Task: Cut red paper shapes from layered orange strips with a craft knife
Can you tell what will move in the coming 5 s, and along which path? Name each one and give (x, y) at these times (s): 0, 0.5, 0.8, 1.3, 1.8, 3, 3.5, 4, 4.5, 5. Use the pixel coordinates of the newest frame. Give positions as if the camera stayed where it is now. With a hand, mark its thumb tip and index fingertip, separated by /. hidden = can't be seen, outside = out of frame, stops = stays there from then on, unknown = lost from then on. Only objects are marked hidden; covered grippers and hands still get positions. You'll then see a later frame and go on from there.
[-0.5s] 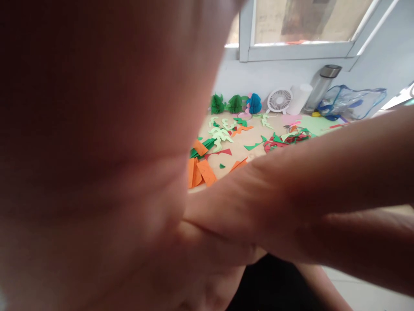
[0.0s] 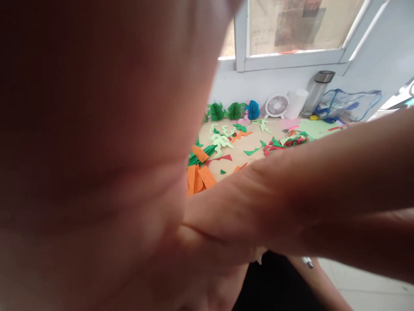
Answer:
white pen-shaped tool: (307, 261) (295, 237) (295, 234) (296, 237) (299, 236) (304, 235) (285, 240) (271, 210) (265, 198) (255, 207)
folded orange paper strip: (260, 209) (260, 209) (260, 209) (260, 205) (209, 168) (193, 170) stops
folded orange paper strip: (241, 180) (241, 180) (241, 180) (241, 180) (241, 180) (241, 180) (241, 180) (259, 190) (259, 180) (266, 172)
folded orange paper strip: (236, 176) (236, 176) (236, 176) (236, 176) (236, 176) (238, 178) (232, 182) (227, 175) stops
right hand: (278, 219)/(269, 212) (278, 215)/(272, 210) (277, 215)/(271, 210) (277, 215)/(272, 209) (280, 216)/(275, 209) (284, 215)/(280, 205) (269, 220)/(259, 212) (264, 201)/(256, 193) (255, 187)/(250, 183) (244, 199)/(241, 193)

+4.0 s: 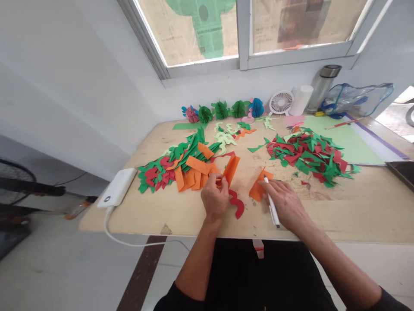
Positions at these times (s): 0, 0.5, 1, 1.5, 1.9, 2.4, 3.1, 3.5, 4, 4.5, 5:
white pen-shaped tool: (272, 203) (266, 192) (256, 201) (290, 209) (306, 211) (280, 206) (268, 206) (277, 216) (271, 221) (272, 224) (273, 224)
red wavy paper template: (237, 203) (237, 203) (237, 203) (269, 202) (281, 203) (266, 200) (258, 199) (257, 200) stops
folded orange paper strip: (260, 185) (260, 175) (268, 168) stops
folded orange paper strip: (230, 170) (233, 172) (231, 171) (228, 172) (255, 198) (257, 199) stops
left hand: (222, 180)/(225, 182) (224, 182)/(226, 184) (224, 180)/(226, 183) (223, 182)/(225, 186) (258, 206)/(255, 202) (253, 208)/(256, 206) (252, 208)/(257, 203) (251, 208)/(256, 204) stops
right hand: (265, 195)/(257, 187) (256, 181)/(252, 178) (246, 192)/(243, 187) (273, 193)/(276, 189) (286, 194)/(290, 189) (267, 191)/(270, 187) (261, 193)/(261, 190) (268, 205)/(266, 198) (268, 211)/(260, 200) (268, 215)/(259, 202) (268, 216)/(260, 204)

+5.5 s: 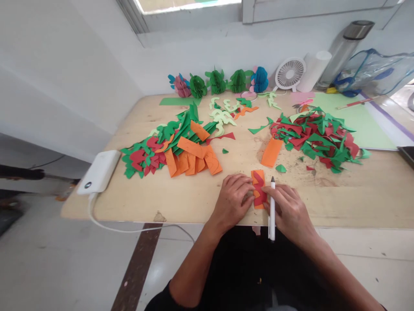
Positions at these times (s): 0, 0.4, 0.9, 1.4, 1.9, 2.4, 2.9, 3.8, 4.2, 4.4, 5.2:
left hand: (253, 195)/(256, 192) (253, 195)/(256, 187) (252, 195)/(255, 187) (252, 195)/(255, 187) (251, 192)/(254, 187) (251, 192)/(254, 188) (250, 192)/(254, 187) (255, 194)/(258, 190) (256, 195)/(258, 189) (256, 196)/(258, 189) (249, 191)/(256, 179)

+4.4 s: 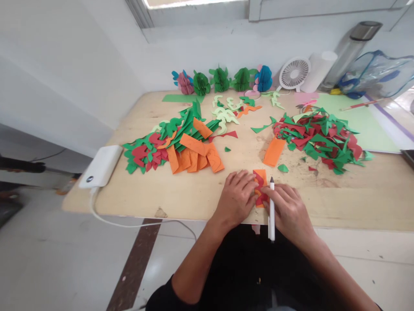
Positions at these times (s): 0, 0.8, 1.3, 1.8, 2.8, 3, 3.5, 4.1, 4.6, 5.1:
left hand: (258, 194)/(259, 188) (251, 189)/(259, 178) (253, 191)/(259, 180) (252, 193)/(259, 181) (252, 193)/(259, 182) (252, 194)/(259, 181) (252, 193)/(259, 182) (255, 196)/(259, 183) (254, 195)/(259, 184) (252, 194)/(259, 183)

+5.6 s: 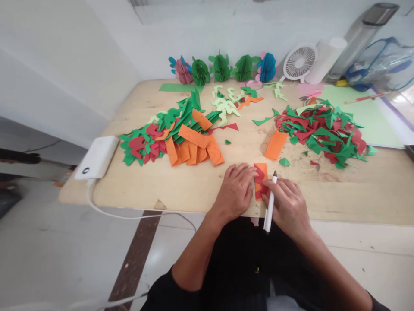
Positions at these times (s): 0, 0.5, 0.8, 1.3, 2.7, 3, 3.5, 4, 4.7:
white pen-shaped tool: (270, 203) (270, 203) (270, 203) (270, 203) (270, 203) (270, 203) (270, 203) (270, 203) (301, 189)
right hand: (269, 193)/(261, 185) (269, 193)/(260, 182) (269, 194)/(259, 181) (267, 194)/(260, 183) (268, 194)/(261, 186) (268, 195)/(260, 185) (267, 194)/(260, 185) (266, 194)/(261, 186) (281, 174)/(269, 169)

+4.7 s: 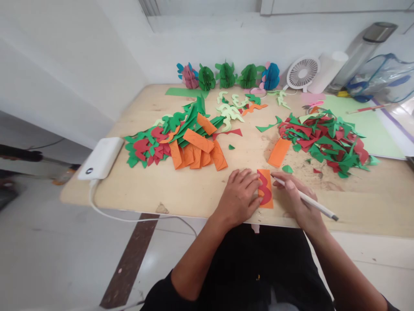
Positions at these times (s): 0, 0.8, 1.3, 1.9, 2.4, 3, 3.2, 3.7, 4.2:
white pen-shaped tool: (305, 197) (288, 168) (288, 169) (285, 171) (288, 174) (292, 180) (294, 183) (297, 190) (297, 192)
right hand: (286, 181)/(272, 176) (264, 167)/(266, 169) (261, 168)/(264, 170) (263, 170)/(263, 172) (265, 172)/(265, 174) (268, 176)/(268, 179) (270, 179)/(269, 180) (273, 184)/(272, 184) (273, 185)/(273, 185)

